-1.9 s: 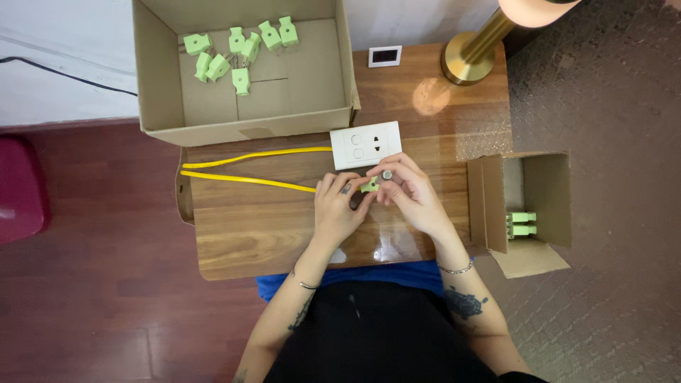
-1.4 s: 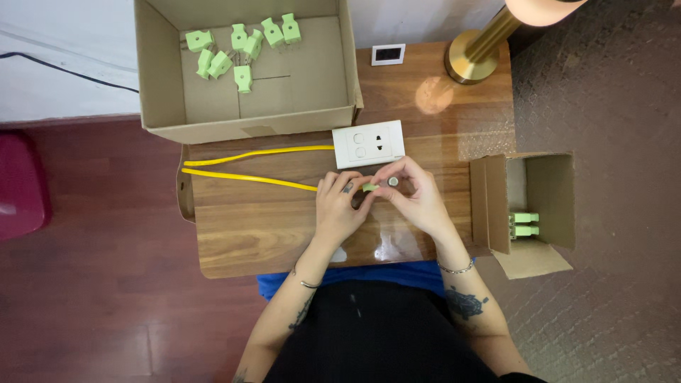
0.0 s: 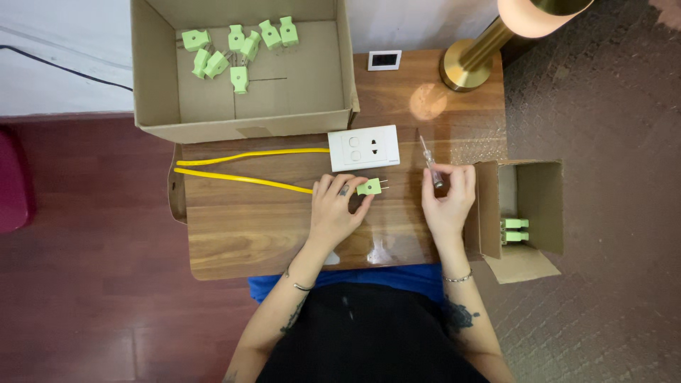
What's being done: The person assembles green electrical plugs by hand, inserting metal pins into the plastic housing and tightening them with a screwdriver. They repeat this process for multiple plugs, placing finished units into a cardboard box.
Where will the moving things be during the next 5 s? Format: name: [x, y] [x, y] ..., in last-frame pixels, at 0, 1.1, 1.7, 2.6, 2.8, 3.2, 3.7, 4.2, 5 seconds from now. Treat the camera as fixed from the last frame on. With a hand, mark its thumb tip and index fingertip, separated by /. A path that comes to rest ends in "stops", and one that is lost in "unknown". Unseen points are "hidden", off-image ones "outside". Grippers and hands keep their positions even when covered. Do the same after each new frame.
green plug base half: [369, 187] [370, 188] [369, 199] stops
green plug cover half: [369, 186] [370, 186] [370, 198] [369, 199] [369, 198] [370, 199] [370, 200] [369, 200] [381, 181]
metal plug pin: [384, 181] [384, 180] hidden hidden hidden hidden hidden hidden [384, 197]
metal plug pin: [385, 187] [384, 187] [384, 192] [385, 200] stops
left hand: [370, 196]/[366, 182] [369, 197]/[365, 180] [367, 209]/[365, 191] [350, 206]/[354, 200] stops
right hand: [428, 170]/[434, 171] [392, 183]/[388, 177] [384, 193]/[381, 186] [371, 206]/[371, 192] [371, 207]/[371, 192] [371, 208]/[372, 192] [371, 210]/[372, 191] [370, 209]/[372, 191] [390, 185]/[384, 175]

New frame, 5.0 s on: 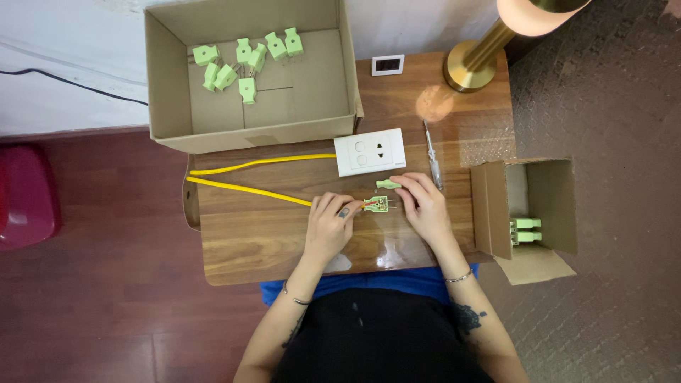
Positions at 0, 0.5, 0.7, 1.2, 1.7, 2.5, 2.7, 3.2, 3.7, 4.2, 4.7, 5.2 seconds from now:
right hand: [397, 187]/[390, 178] [394, 192]/[385, 182] [394, 191]/[385, 184] [393, 190]/[386, 185] [405, 191]/[400, 186] [392, 200]/[392, 199] [391, 200]/[391, 200] [397, 198]/[396, 197] [400, 197]/[400, 197] [400, 196]/[400, 195] [392, 206]/[392, 202] [391, 209]/[390, 207]

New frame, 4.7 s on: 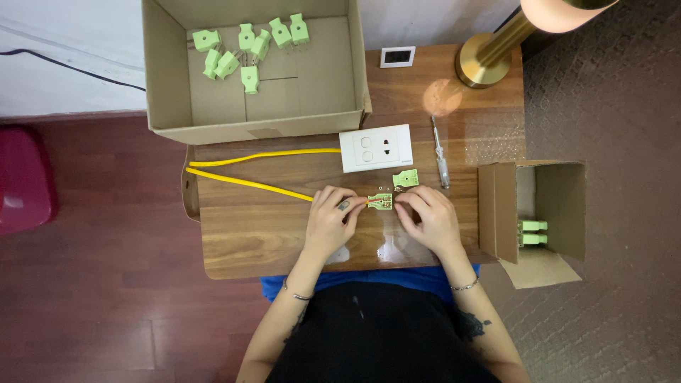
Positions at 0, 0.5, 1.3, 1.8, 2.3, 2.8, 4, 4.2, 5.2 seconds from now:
left hand: [364, 203]/[365, 202] [364, 202]/[366, 202] [364, 204]/[366, 202] [364, 203]/[366, 203] [360, 207]/[366, 204] [345, 211]/[362, 205] [354, 185]/[363, 180] [354, 187]/[363, 181] [379, 211]/[378, 195]

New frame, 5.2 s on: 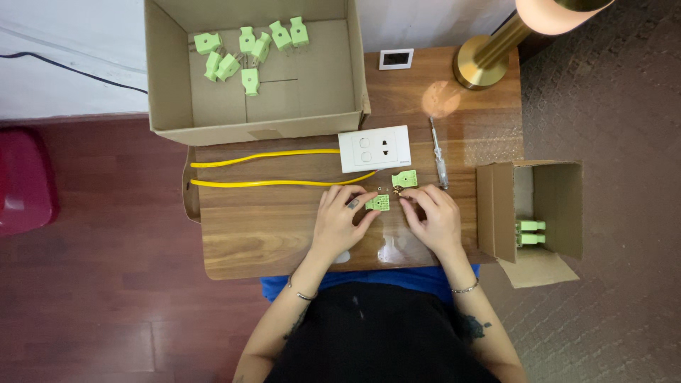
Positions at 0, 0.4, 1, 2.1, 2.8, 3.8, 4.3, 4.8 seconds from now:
metal plug pin: [399, 193] [399, 193] [397, 195] [391, 204] stops

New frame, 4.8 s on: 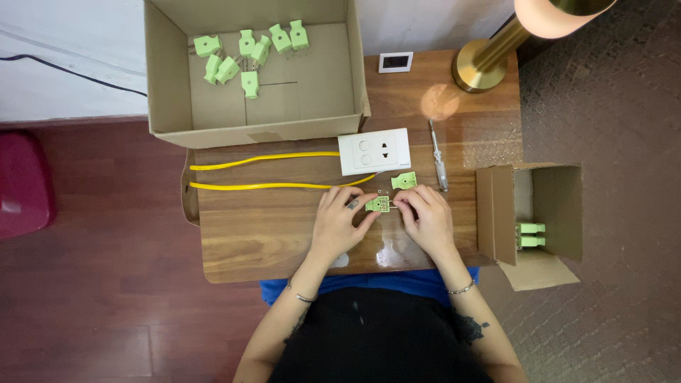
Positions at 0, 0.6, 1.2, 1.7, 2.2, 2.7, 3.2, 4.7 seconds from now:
green plug cover half: [404, 181] [404, 181] [404, 181] [400, 185] [404, 184] [403, 186] [382, 204] [379, 206]
right hand: [395, 201]/[396, 202] [391, 206]/[391, 204] [395, 205]/[393, 198] [403, 194]/[399, 184] [405, 193]/[406, 176] [403, 198]/[408, 180] [384, 213]/[384, 195] [384, 215]/[385, 208]

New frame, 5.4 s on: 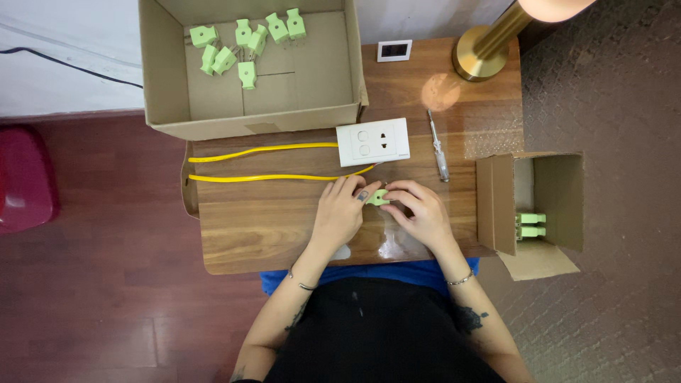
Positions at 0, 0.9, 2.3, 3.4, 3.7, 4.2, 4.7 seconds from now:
left hand: [359, 193]/[378, 188] [358, 195]/[357, 191] [377, 201]/[376, 198] [376, 206]/[376, 202] [375, 206]/[377, 197] [368, 205]/[376, 200] [375, 205]/[375, 191]
right hand: [384, 204]/[384, 198] [382, 203]/[383, 198] [385, 203]/[385, 195] [383, 204]/[384, 194] [384, 205]/[384, 193] [382, 208]/[383, 194] [401, 193]/[397, 180]

